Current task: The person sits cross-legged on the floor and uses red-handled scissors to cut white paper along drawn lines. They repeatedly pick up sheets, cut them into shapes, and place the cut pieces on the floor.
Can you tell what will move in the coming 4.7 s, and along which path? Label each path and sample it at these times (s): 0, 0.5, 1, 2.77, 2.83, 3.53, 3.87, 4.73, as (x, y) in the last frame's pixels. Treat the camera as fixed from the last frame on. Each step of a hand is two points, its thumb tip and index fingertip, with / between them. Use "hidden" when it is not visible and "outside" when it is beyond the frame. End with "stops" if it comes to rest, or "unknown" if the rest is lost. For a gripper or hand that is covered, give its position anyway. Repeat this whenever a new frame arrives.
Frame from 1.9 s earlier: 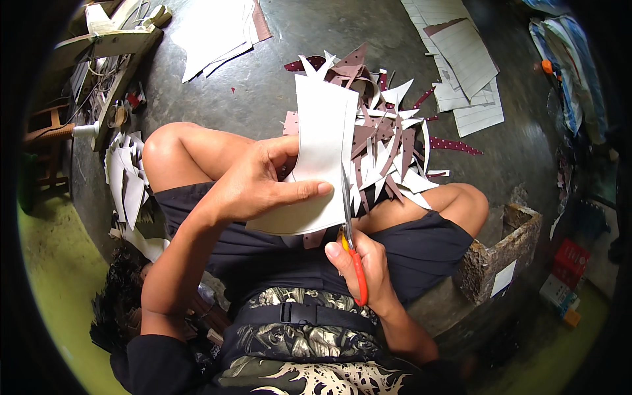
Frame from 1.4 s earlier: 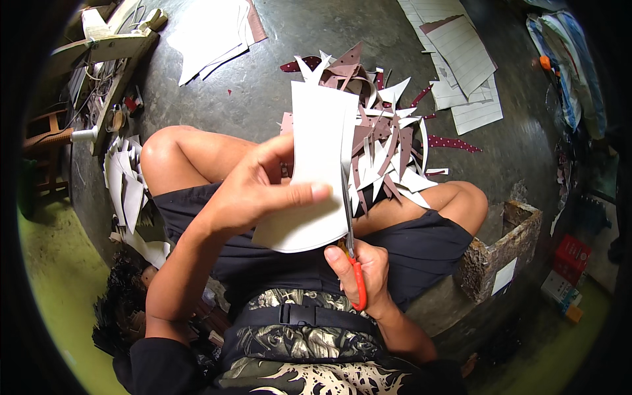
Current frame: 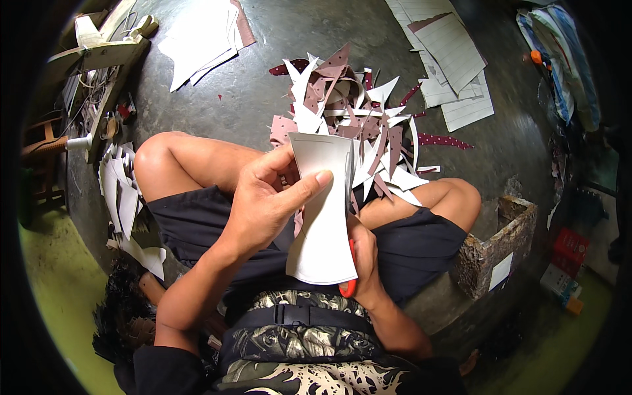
red-handled scissors: (351, 229) (353, 225) (345, 239) (357, 210) (358, 211) (356, 213) (380, 204) (381, 181)
small curved white paper piece: (323, 207) (318, 200) (288, 200) hidden hidden hidden hidden hidden
large white sheet with drawn pattern lines: hidden hidden hidden (199, 39) (199, 39) (222, 60) (198, 75) (227, 256)
stack of white pattern sheets: (203, 39) (203, 39) (203, 39) (203, 39) (203, 39) (225, 69) (191, 46) (191, 46)
left hand: (326, 176)/(328, 157) (323, 174)/(329, 162) (308, 191)/(311, 184) (173, 78)/(163, 74) (188, 67)/(174, 66) (201, 79)/(193, 71) (170, 75)/(181, 42) (185, 129)/(287, 128)
right hand: (327, 237)/(328, 226) (329, 233)/(334, 238) (324, 249)/(347, 260) (344, 211)/(343, 225) (345, 212)/(344, 225) (339, 216)/(340, 223) (348, 212)/(357, 209) (344, 212)/(336, 182)

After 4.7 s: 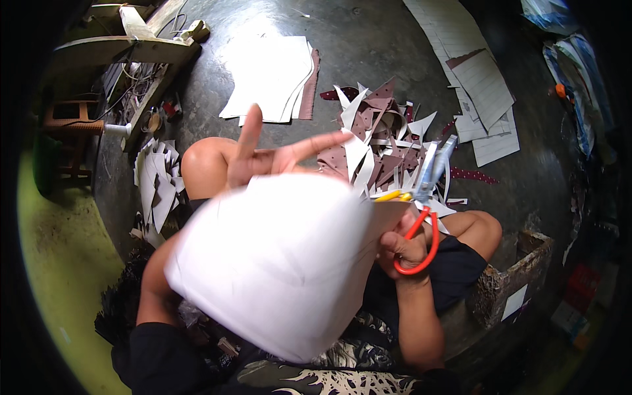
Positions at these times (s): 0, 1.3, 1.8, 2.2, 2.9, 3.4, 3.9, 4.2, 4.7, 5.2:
red-handled scissors: (420, 207) (372, 256) (370, 256) (372, 258) (370, 258) (369, 261) (367, 260) (368, 259) (368, 261) (367, 265)
large white sheet with drawn pattern lines: (281, 259) (331, 134) (330, 142) (330, 146) (334, 154) (335, 159) (337, 165) (337, 166) (339, 170) (333, 167)
left hand: (258, 139)/(347, 153) (314, 167)/(313, 151) (317, 171)/(315, 152) (321, 176)/(316, 149) (325, 187)/(322, 153) (323, 190)/(319, 156) (323, 206)/(322, 160) (323, 210)/(323, 159) (323, 213)/(327, 159) (318, 217)/(322, 167)
right hand: (387, 232)/(380, 205) (351, 267)/(365, 268) (351, 262)/(363, 266) (352, 266)/(364, 277) (353, 261)/(354, 269) (346, 267)/(357, 279) (347, 267)/(351, 271) (346, 264)/(348, 264) (345, 267)/(347, 267) (346, 270)/(352, 278)

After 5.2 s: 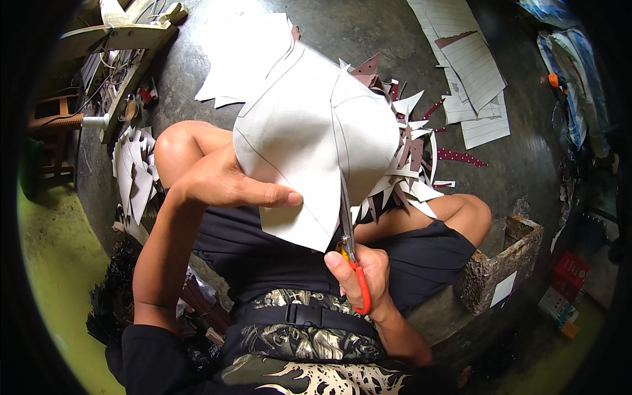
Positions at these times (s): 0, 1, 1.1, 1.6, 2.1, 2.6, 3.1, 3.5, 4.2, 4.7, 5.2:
red-handled scissors: (350, 252) (353, 254) (355, 257) (357, 258) (367, 280) (340, 193) (346, 200) (335, 215) (341, 212) (343, 226) (348, 183)
large white sheet with drawn pattern lines: (308, 146) (314, 168) (313, 171) (320, 177) (315, 190) (317, 190) (320, 200) (309, 200) (312, 224) (303, 230) (306, 212)
left hand: (293, 202)/(299, 147) (274, 246)/(314, 194) (248, 208)/(313, 161) (316, 206)/(329, 161) (313, 182)/(323, 146) (316, 196)/(324, 160) (324, 212)/(329, 182) (315, 183)/(320, 135) (322, 195)/(335, 134) (319, 204)/(338, 142) (279, 135)/(296, 115)
right hand: (327, 258)/(333, 265) (331, 257)/(337, 262) (333, 259)/(339, 261) (336, 250)/(347, 249) (329, 261)/(341, 256) (332, 280)/(333, 254) (318, 268)/(327, 252) (318, 271)/(327, 258) (311, 258)/(313, 243) (315, 234)/(320, 240) (337, 188)/(304, 202)

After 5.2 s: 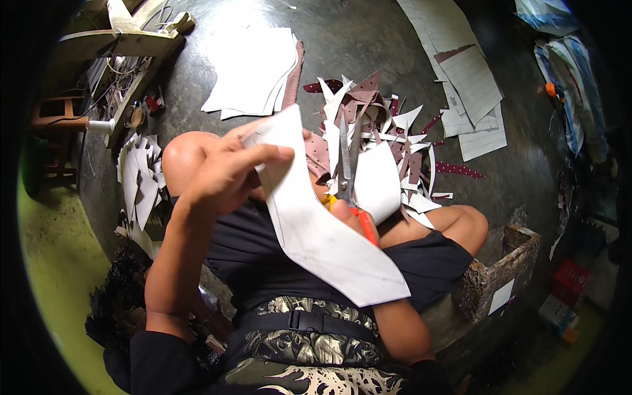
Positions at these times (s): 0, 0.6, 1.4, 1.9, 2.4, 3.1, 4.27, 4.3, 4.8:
red-handled scissors: (350, 196) (467, 192) (351, 235) (348, 236) (352, 234) (343, 219) (340, 244) stops
large white sheet with drawn pattern lines: (311, 222) (389, 190) (292, 136) (287, 140) (299, 157) (282, 146) (302, 157) stops
left hand: (287, 150)/(302, 130) (309, 228)/(314, 202) (314, 150)/(314, 130) (311, 155)/(312, 137) (326, 174)/(326, 152) (294, 167)/(301, 146) (314, 184)/(320, 140) (315, 185)/(320, 140) (319, 185)/(322, 158)
right hand: (340, 200)/(308, 213) (489, 177)/(434, 137) (338, 246)/(342, 248) (328, 238)/(334, 249) (328, 233)/(337, 245) (323, 224)/(331, 239) (314, 253)/(335, 258) (314, 253)/(335, 260) (317, 249)/(332, 252)

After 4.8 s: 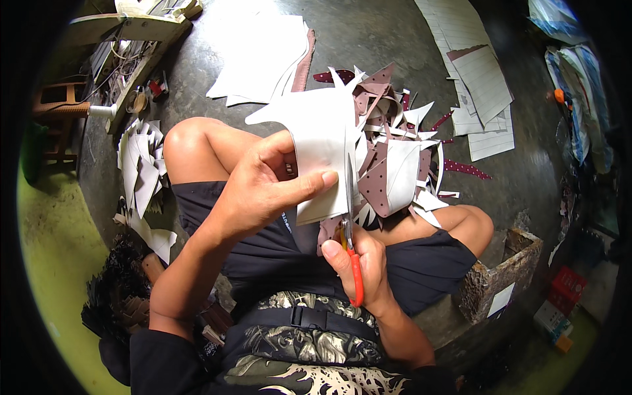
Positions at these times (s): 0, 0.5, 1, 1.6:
red-handled scissors: (351, 242) (352, 246) (358, 265) (358, 275)
left hand: (331, 177)/(335, 149) (327, 176)/(329, 137) (338, 178)/(338, 152) (334, 186)/(334, 148)
right hand: (323, 244)/(339, 247) (324, 245)/(339, 256) (329, 241)/(333, 226) (325, 250)/(332, 248)

